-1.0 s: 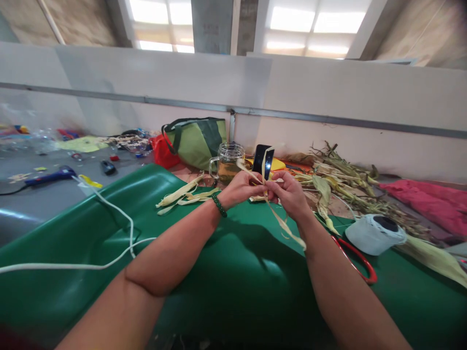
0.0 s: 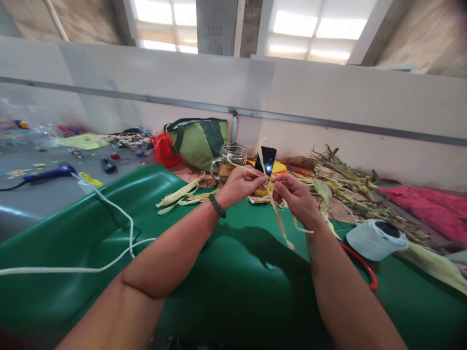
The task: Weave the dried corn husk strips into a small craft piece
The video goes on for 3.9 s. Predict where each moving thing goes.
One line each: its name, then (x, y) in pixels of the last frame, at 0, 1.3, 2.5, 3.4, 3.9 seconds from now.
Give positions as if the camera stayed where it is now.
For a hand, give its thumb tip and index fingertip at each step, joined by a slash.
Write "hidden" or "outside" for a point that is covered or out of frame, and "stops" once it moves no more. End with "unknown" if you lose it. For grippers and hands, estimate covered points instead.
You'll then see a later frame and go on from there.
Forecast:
left hand: (272, 179)/(266, 187) (270, 184)/(265, 190) (272, 186)/(267, 190) (264, 189)/(262, 194) (261, 185)/(260, 189)
right hand: (273, 183)/(272, 183) (264, 191)/(264, 191) (265, 192)/(268, 189) (270, 191)/(267, 187) (276, 183)/(278, 177)

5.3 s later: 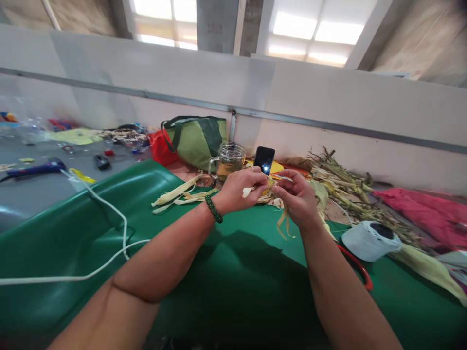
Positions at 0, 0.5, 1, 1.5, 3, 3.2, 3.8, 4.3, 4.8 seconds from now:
left hand: (265, 188)/(262, 195) (267, 185)/(263, 189) (269, 191)/(264, 190) (271, 192)/(261, 193) (265, 179)/(262, 183) (267, 183)/(261, 186) (268, 186)/(262, 187) (272, 190)/(265, 188) (273, 193)/(261, 192)
right hand: (272, 186)/(280, 176) (271, 187)/(274, 185) (271, 186)/(268, 187) (283, 182)/(281, 188) (260, 188)/(261, 192) (260, 190)/(263, 198) (263, 194)/(268, 202) stops

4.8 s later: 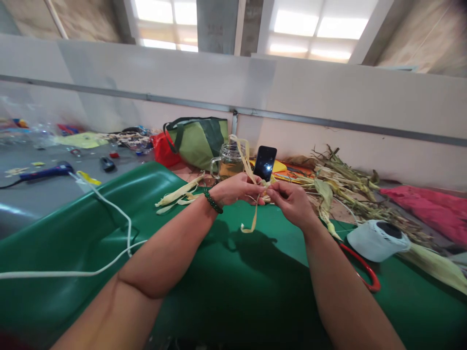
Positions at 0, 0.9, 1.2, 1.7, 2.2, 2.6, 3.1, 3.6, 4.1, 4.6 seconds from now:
left hand: (275, 192)/(263, 192) (272, 185)/(263, 184) (272, 189)/(264, 187) (274, 191)/(267, 191) (274, 179)/(267, 180) (270, 187)/(263, 188) (271, 190)/(269, 184) (277, 187)/(266, 189) (276, 183)/(272, 189) (274, 193)/(271, 192)
right hand: (265, 191)/(271, 200) (268, 190)/(273, 199) (269, 190)/(269, 193) (271, 188)/(271, 193) (273, 184)/(274, 191) (272, 185)/(274, 191) (265, 188)/(271, 204) (269, 183)/(271, 190) (271, 179)/(273, 187) (275, 177)/(276, 188)

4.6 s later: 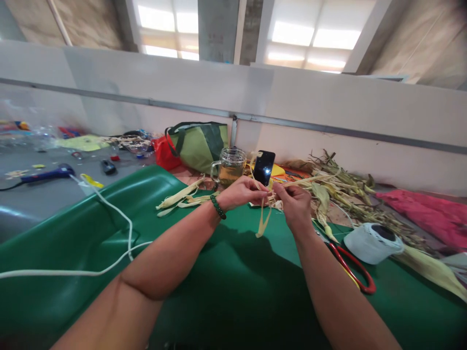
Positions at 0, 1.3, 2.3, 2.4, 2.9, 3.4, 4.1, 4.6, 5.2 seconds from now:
left hand: (273, 196)/(269, 196) (267, 195)/(265, 197) (277, 194)/(266, 204) (278, 196)/(270, 202) (272, 194)/(275, 191) (274, 199)/(276, 195) (276, 201)/(268, 205) (271, 207)/(272, 211) (270, 200)/(268, 205)
right hand: (273, 181)/(274, 192) (269, 192)/(270, 201) (270, 186)/(272, 193) (275, 184)/(276, 192) (280, 182)/(278, 190) (282, 183)/(279, 189) (274, 185)/(275, 195) (275, 187)/(279, 200) (275, 183)/(282, 199)

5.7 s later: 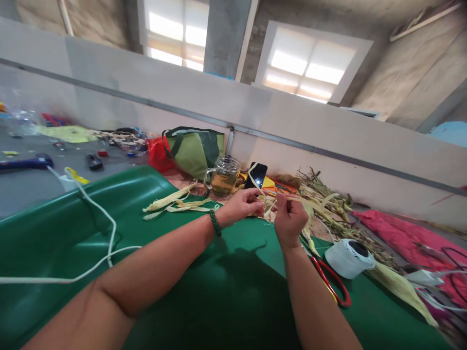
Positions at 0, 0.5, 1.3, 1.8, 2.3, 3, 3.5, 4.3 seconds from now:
woven corn husk strips: (268, 197) (263, 199) (261, 198) (259, 201) (257, 202) (256, 205) (256, 205) (253, 210)
left hand: (269, 207)/(270, 199) (267, 198)/(257, 204) (266, 208)/(273, 198) (264, 203)/(264, 206) (256, 205)/(259, 204) (263, 208)/(262, 207) (267, 207)/(260, 210) (255, 217)/(247, 217)
right hand: (279, 194)/(276, 203) (267, 196)/(265, 206) (264, 199)/(263, 195) (260, 196)/(256, 202) (258, 195)/(258, 200) (257, 199)/(258, 202) (257, 197)/(258, 201) (256, 208)/(264, 221)

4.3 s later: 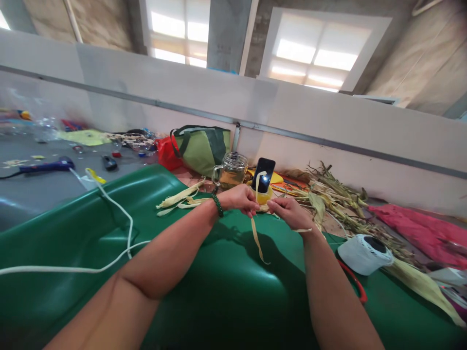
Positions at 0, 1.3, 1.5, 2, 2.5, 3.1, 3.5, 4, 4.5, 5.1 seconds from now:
woven corn husk strips: (262, 205) (260, 201) (263, 196) (269, 194) (271, 192) (260, 194) (262, 195) (264, 200) stops
left hand: (264, 212)/(256, 212) (268, 212)/(261, 202) (257, 192)/(256, 186) (259, 189)/(261, 187) (252, 178)/(252, 167) (261, 192)/(256, 202) (268, 197)/(262, 203) (275, 209)/(265, 213) (263, 204)/(260, 212) (267, 204)/(261, 211)
right hand: (265, 204)/(274, 217) (257, 206)/(255, 206) (262, 201)/(263, 205) (272, 191)/(270, 189) (270, 192)/(268, 194) (258, 199)/(255, 199) (260, 200)/(256, 200) (266, 194)/(265, 201) (276, 187)/(273, 195) (281, 189)/(277, 188)

